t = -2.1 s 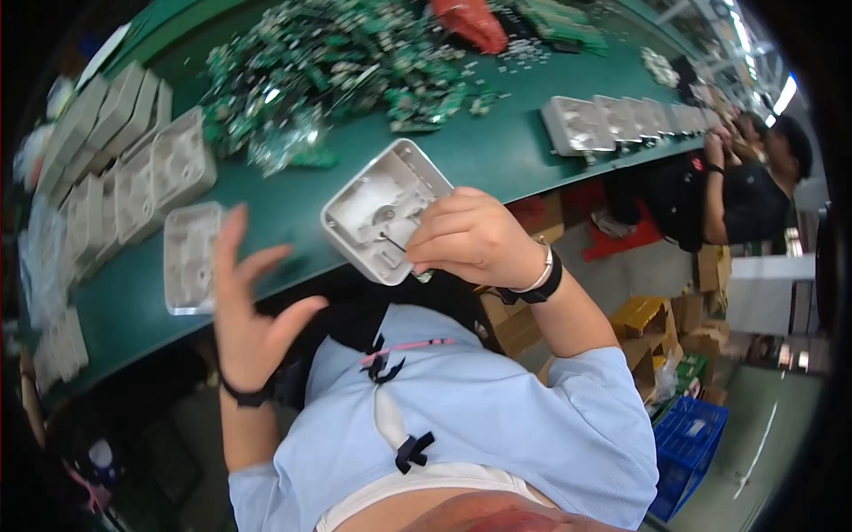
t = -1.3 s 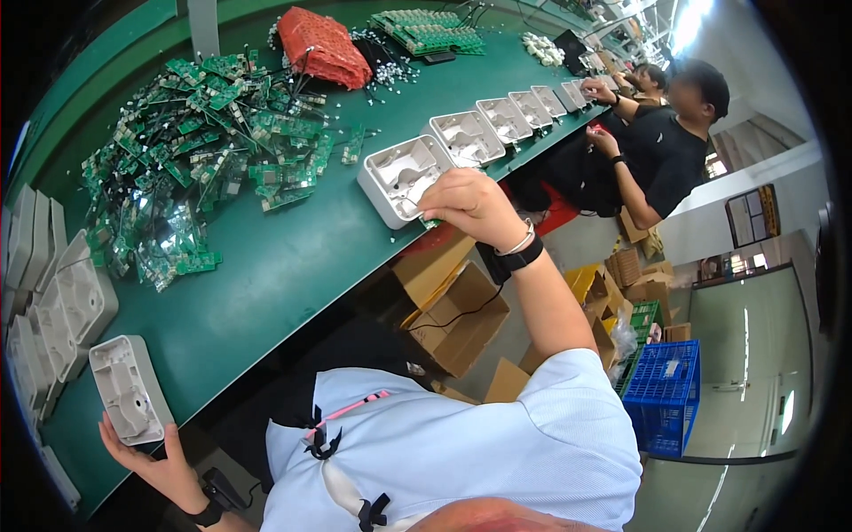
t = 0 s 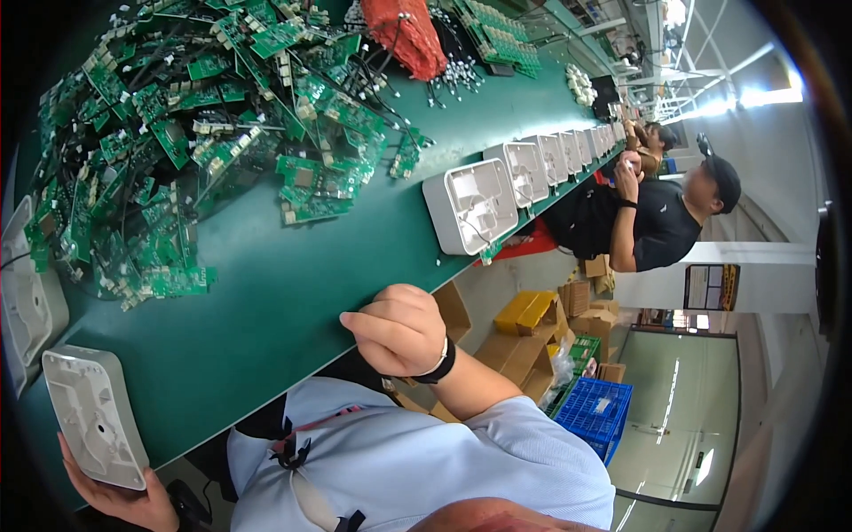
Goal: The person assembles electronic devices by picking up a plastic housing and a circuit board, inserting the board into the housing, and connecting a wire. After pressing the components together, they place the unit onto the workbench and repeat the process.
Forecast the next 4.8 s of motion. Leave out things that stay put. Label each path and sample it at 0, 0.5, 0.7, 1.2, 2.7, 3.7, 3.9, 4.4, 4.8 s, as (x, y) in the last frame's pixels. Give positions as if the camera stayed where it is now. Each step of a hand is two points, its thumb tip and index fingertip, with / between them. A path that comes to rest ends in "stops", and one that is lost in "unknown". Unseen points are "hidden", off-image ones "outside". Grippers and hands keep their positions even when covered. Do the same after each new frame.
white plastic housing: (96, 416) (90, 404) (89, 400) (92, 404) (102, 400) (101, 400) (102, 395) stops
left hand: (136, 465)/(60, 446) (149, 474)/(61, 454) (147, 483)/(62, 455) (94, 458)/(65, 443) (141, 430)/(68, 425) (147, 434)/(78, 420) (148, 432)/(81, 415) (168, 431)/(83, 409) (166, 416)/(89, 410)
right hand: (358, 323)/(343, 314) (355, 330)/(344, 312) (356, 335)/(345, 317) (360, 335)/(351, 319) (346, 301)/(338, 290) (345, 299)/(336, 286) (345, 298)/(338, 287) (351, 287)/(345, 279) (365, 241)/(366, 221)

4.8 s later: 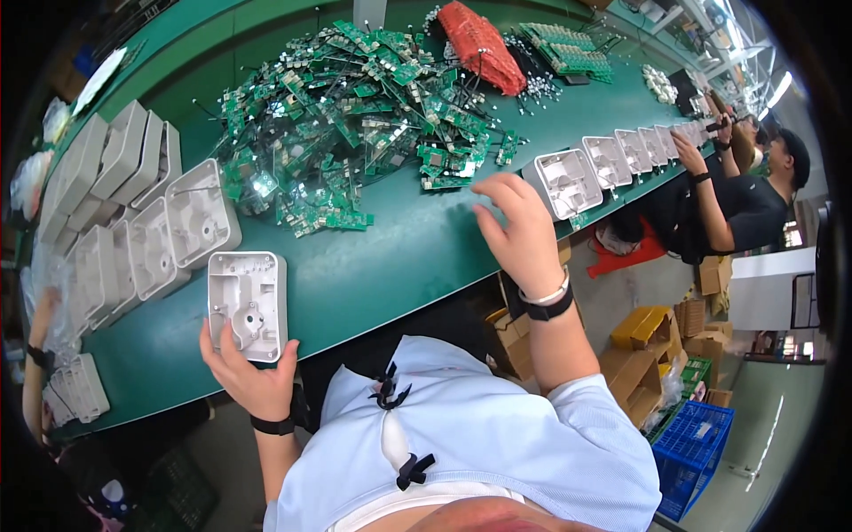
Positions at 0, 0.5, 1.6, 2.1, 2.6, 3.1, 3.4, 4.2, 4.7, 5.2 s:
white plastic housing: (248, 305) (251, 312) (275, 299) (277, 301) (273, 297) (275, 297) (277, 298) (293, 303) (298, 305) (307, 312)
green circuit board with wire: (450, 182) (433, 208) (457, 203) (462, 200) (465, 196) (466, 197) (494, 209) (383, 262) (372, 272) (365, 294)
left hand: (297, 339)/(225, 320) (292, 349)/(227, 325) (300, 347)/(251, 311) (305, 350)/(231, 310) (296, 352)/(210, 307) (295, 353)/(213, 301) (303, 356)/(221, 301) (324, 358)/(237, 302) (327, 359)/(243, 307) (333, 361)/(251, 320)
right hand: (480, 207)/(479, 191) (458, 215)/(453, 203) (396, 265)/(404, 255) (437, 232)/(426, 223) (417, 219)/(407, 211) (425, 210)/(413, 203) (428, 219)/(417, 211) (328, 317)/(320, 313) (318, 321)/(311, 321) (325, 336)/(317, 337)

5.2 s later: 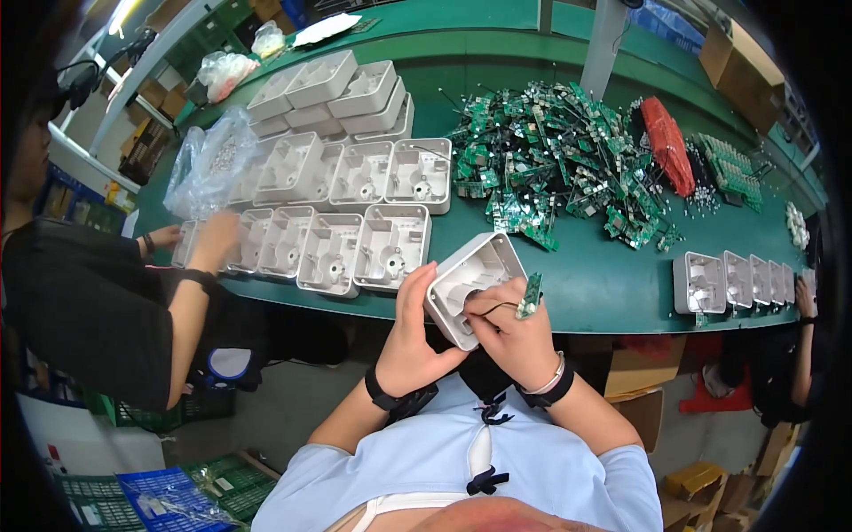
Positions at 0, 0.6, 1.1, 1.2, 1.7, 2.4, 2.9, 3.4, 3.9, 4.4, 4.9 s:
white plastic housing: (475, 289) (475, 289) (472, 286) (472, 286) (471, 288) (470, 286) (469, 292) (586, 295) (660, 287) (686, 289) (697, 283)
white plastic housing: hidden hidden hidden hidden (280, 226) (280, 226) (280, 226) (280, 226) (280, 226) (266, 224) (503, 320)
white plastic housing: hidden hidden hidden hidden (331, 228) (331, 228) (331, 228) (331, 228) (331, 228) (312, 230) (469, 226)
green circuit board with wire: (530, 295) (528, 286) (498, 293) (499, 296) (488, 326) (489, 334) (484, 341) (580, 350) (646, 326) (664, 324) hidden
left hand: (466, 343)/(431, 267) (461, 340)/(433, 265) (457, 343)/(432, 264) (457, 342)/(428, 262) (455, 344)/(424, 263) (458, 346)/(420, 260) (464, 350)/(426, 267) (358, 294)/(292, 246) (337, 269)/(292, 240) (308, 257)/(272, 244) (454, 379)/(422, 315)
right hand: (477, 316)/(473, 311) (492, 315)/(495, 283) (521, 298)/(519, 266) (521, 302)/(518, 272) (497, 340)/(488, 315) (490, 345)/(490, 332) (498, 338)/(484, 327) (588, 346)/(582, 336) (656, 326)/(653, 318) (671, 323)/(668, 316) (705, 313)/(703, 303)

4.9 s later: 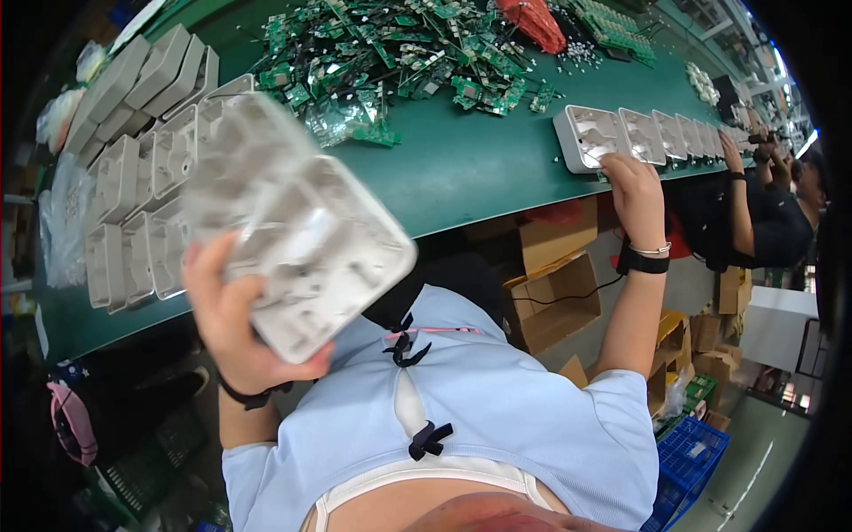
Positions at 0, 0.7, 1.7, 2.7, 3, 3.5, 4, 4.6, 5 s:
white plastic housing: (326, 259) (377, 232) (398, 219) (443, 187) (449, 189) stops
white plastic housing: (246, 166) (303, 179) stops
green circuit board with wire: hidden hidden hidden (542, 185) (536, 183) (507, 185) (512, 171) (468, 248) (466, 252)
left hand: (327, 335)/(260, 283) (380, 289)/(339, 255) (405, 275)/(352, 250) (430, 245)/(405, 157) (440, 250)/(412, 152) (430, 246)/(421, 156) (427, 247)/(418, 155) (439, 248)/(405, 153) (445, 253)/(400, 154)
right hand: (612, 170)/(606, 160) (523, 54)/(527, 37) outside (474, 206)/(474, 193) (469, 205)/(464, 199) (450, 220)/(453, 209) (503, 194)/(510, 176) (481, 252)/(472, 239) (475, 262)/(476, 249)

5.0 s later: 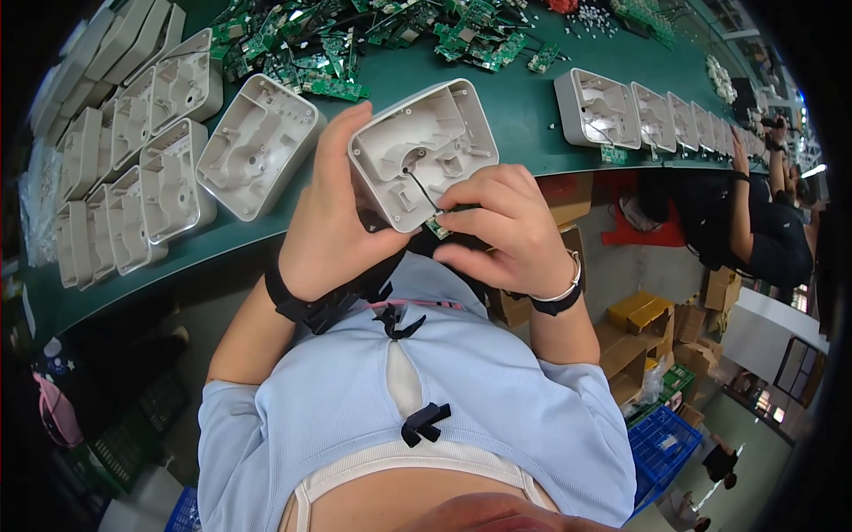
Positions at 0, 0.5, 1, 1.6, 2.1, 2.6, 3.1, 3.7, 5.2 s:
white plastic housing: (425, 153) (414, 148) (496, 126) (522, 116) stops
white plastic housing: (260, 146) (260, 146) (260, 146) (266, 145) (267, 223) (260, 227) (288, 217) (284, 217) (295, 184)
green circuit board with wire: (438, 226) (426, 226) (501, 195) (527, 170) stops
green circuit board with wire: hidden hidden hidden hidden hidden (397, 58) (439, 61) (431, 56) (372, 114)
left hand: (415, 224)/(369, 110) (411, 223)/(354, 107) (324, 229)/(282, 141) (278, 206)/(214, 142) (280, 278)/(199, 223) (274, 282)/(191, 226) (291, 271)/(220, 209) (288, 272)/(219, 208) (304, 245)/(230, 156)
right hand: (450, 237)/(450, 224) (424, 220)/(432, 204) (496, 191)/(503, 184) (538, 163)/(532, 148) (303, 88)/(303, 81) (363, 101)/(371, 94) (403, 116)/(438, 107) (393, 123)/(418, 126) (330, 197)/(322, 182)

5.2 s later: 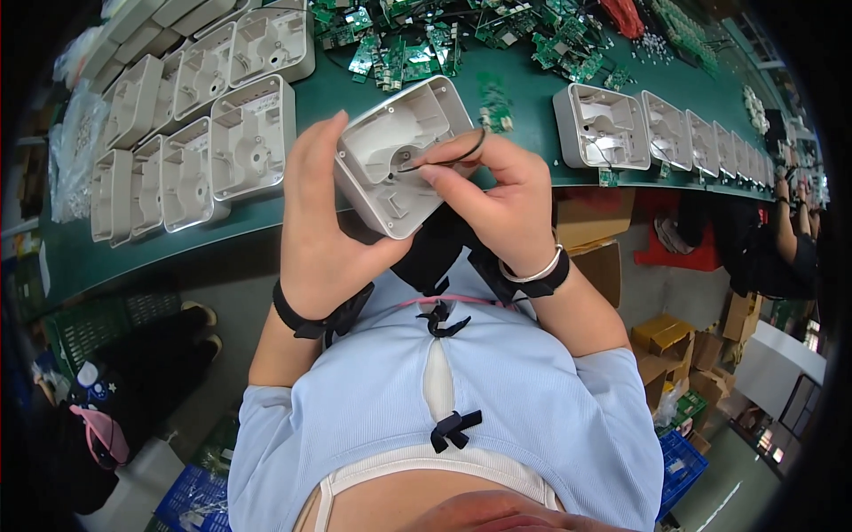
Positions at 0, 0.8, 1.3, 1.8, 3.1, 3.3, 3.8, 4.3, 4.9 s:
white plastic housing: (405, 156) (406, 158) (406, 158) (402, 156) (414, 161) (413, 158) (482, 140) (516, 128) (632, 128)
green circuit board with wire: (495, 102) (463, 113) (462, 115) (458, 121) (452, 218) (451, 221) (489, 207) (517, 191) (636, 169)
left hand: (394, 221)/(345, 113) (402, 221)/(351, 114) (405, 219)/(351, 112) (396, 218)/(346, 115) (410, 226)/(356, 121) (411, 224)/(353, 120) (427, 213)/(381, 108) (286, 180)/(251, 152) (277, 180)/(257, 161)
right hand: (435, 175)/(431, 159) (434, 181)/(439, 175) (428, 184)/(435, 177) (420, 188)/(421, 176) (458, 237)/(455, 224) (451, 224)/(449, 203) (494, 205)/(487, 192) (527, 186)/(521, 181) (642, 169)/(640, 161)

